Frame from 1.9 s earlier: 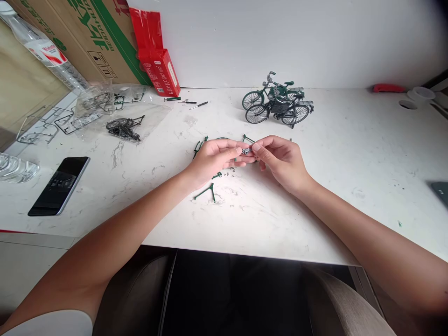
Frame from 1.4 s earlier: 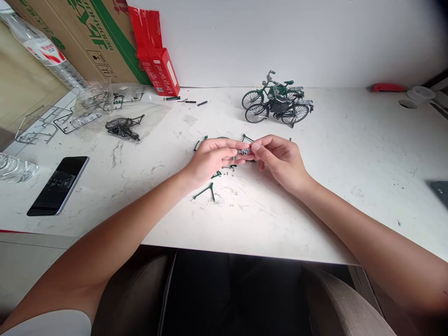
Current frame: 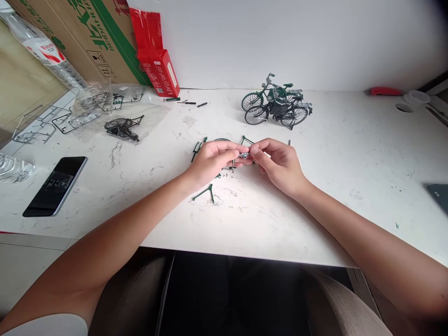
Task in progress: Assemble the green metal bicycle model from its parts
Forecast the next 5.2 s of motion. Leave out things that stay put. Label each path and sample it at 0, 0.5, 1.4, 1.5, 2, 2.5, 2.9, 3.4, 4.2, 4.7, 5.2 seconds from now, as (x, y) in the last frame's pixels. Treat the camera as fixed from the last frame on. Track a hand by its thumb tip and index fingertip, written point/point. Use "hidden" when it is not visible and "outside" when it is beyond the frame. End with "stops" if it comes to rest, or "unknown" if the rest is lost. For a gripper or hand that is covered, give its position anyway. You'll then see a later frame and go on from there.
left hand: (243, 152)/(249, 152) (243, 153)/(248, 150) (245, 152)/(247, 150) (245, 151)/(246, 149) (238, 147)/(239, 143) (239, 148)/(239, 145) (242, 148)/(241, 146) (248, 148)/(242, 147) (241, 149)/(235, 147) (241, 149)/(238, 147) (246, 154)/(240, 147)

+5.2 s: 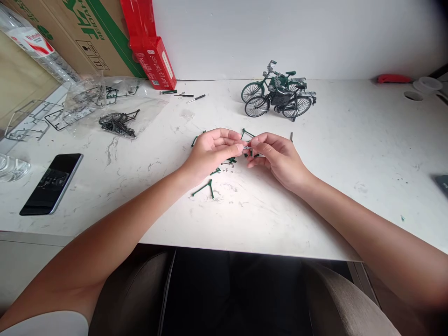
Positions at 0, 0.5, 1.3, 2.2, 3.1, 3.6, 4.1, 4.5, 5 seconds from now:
small curved silver model fender with wire stay: (246, 147) (241, 148) (238, 144) (237, 139) (238, 140) (239, 144) (242, 149) stops
left hand: (246, 147)/(240, 140) (247, 153)/(239, 137) (247, 149)/(238, 133) (245, 142)/(235, 121) (244, 144)/(239, 121) (245, 146)/(244, 132) (246, 152)/(246, 133) (247, 151)/(243, 130) (248, 151)/(241, 131)
right hand: (250, 140)/(252, 149) (259, 129)/(253, 149) (249, 141)/(253, 146) (250, 151)/(243, 151) (249, 153)/(243, 154) (251, 152)/(243, 154) (253, 145)/(245, 147) (242, 164)/(243, 150) (238, 167)/(242, 151)

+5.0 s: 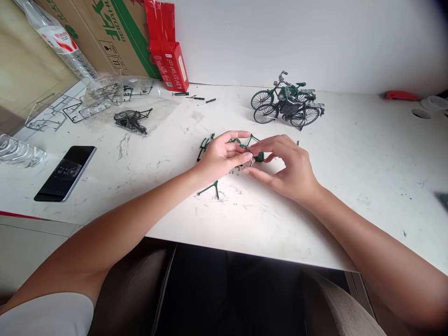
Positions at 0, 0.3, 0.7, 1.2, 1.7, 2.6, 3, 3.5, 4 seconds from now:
small curved silver model fender with wire stay: (248, 152) (250, 152) (252, 154) (256, 156) (257, 155) (257, 157) (257, 155) (254, 157) (253, 158)
left hand: (256, 156)/(250, 136) (257, 157)/(254, 137) (259, 156)/(253, 135) (257, 156)/(260, 133) (257, 157)/(260, 136) (260, 158)/(260, 135) (263, 161)/(261, 133) (263, 166)/(266, 139) (262, 166)/(265, 140)
right hand: (245, 170)/(251, 155) (246, 170)/(251, 144) (251, 167)/(257, 139) (250, 169)/(257, 140) (248, 172)/(259, 150) (248, 177)/(257, 154) (248, 177)/(258, 155) (248, 173)/(257, 162) (247, 175)/(252, 158)

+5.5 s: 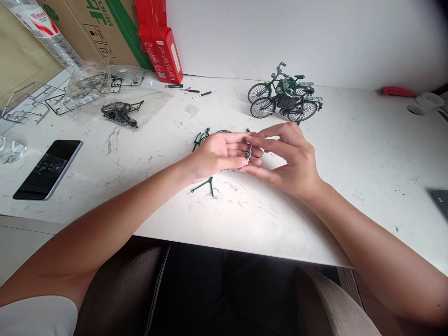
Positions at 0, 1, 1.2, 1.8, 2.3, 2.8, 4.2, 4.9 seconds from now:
left hand: (254, 165)/(264, 142) (254, 163)/(264, 140) (255, 163)/(263, 140) (256, 160)/(264, 140) (258, 169)/(270, 143) (258, 168)/(274, 144) (255, 143)/(259, 128) (251, 132)/(256, 136)
right hand: (243, 169)/(244, 141) (241, 166)/(246, 141) (242, 167)/(246, 139) (241, 169)/(246, 142) (241, 174)/(250, 146) (242, 176)/(252, 149) (245, 170)/(247, 135) (243, 168)/(251, 133)

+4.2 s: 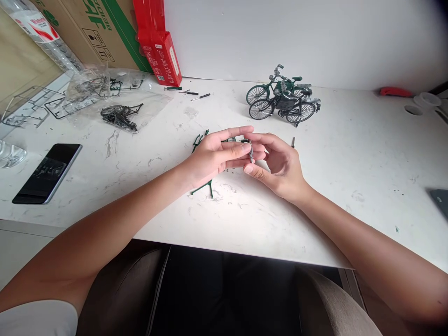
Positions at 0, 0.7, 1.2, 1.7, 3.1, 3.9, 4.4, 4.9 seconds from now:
left hand: (253, 146)/(258, 131) (250, 134)/(254, 138) (252, 135)/(252, 139) (254, 134)/(253, 140) (253, 138)/(248, 140) stops
right hand: (244, 172)/(245, 137) (242, 171)/(249, 135) (242, 171)/(247, 146) (245, 168)/(246, 146) (245, 165)/(249, 154) stops

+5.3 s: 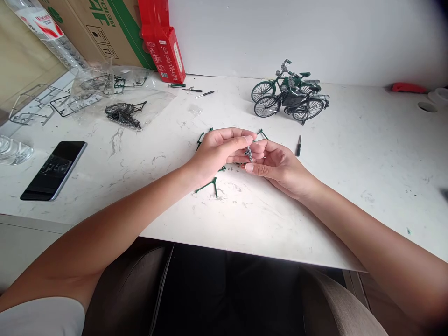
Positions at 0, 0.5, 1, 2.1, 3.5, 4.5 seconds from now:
small curved silver model fender with wire stay: (249, 152) (249, 152) (248, 150) (246, 130) (238, 122) (237, 120)
left hand: (258, 137)/(256, 138) (258, 134)/(256, 137) (257, 133)/(255, 139) (246, 132)/(246, 124) (236, 125)/(238, 112) (237, 125)/(237, 113)
right hand: (248, 168)/(254, 155) (248, 168)/(251, 153) (252, 156)/(248, 152) (295, 110)/(274, 132) (239, 166)/(229, 163) (242, 163)/(238, 166)

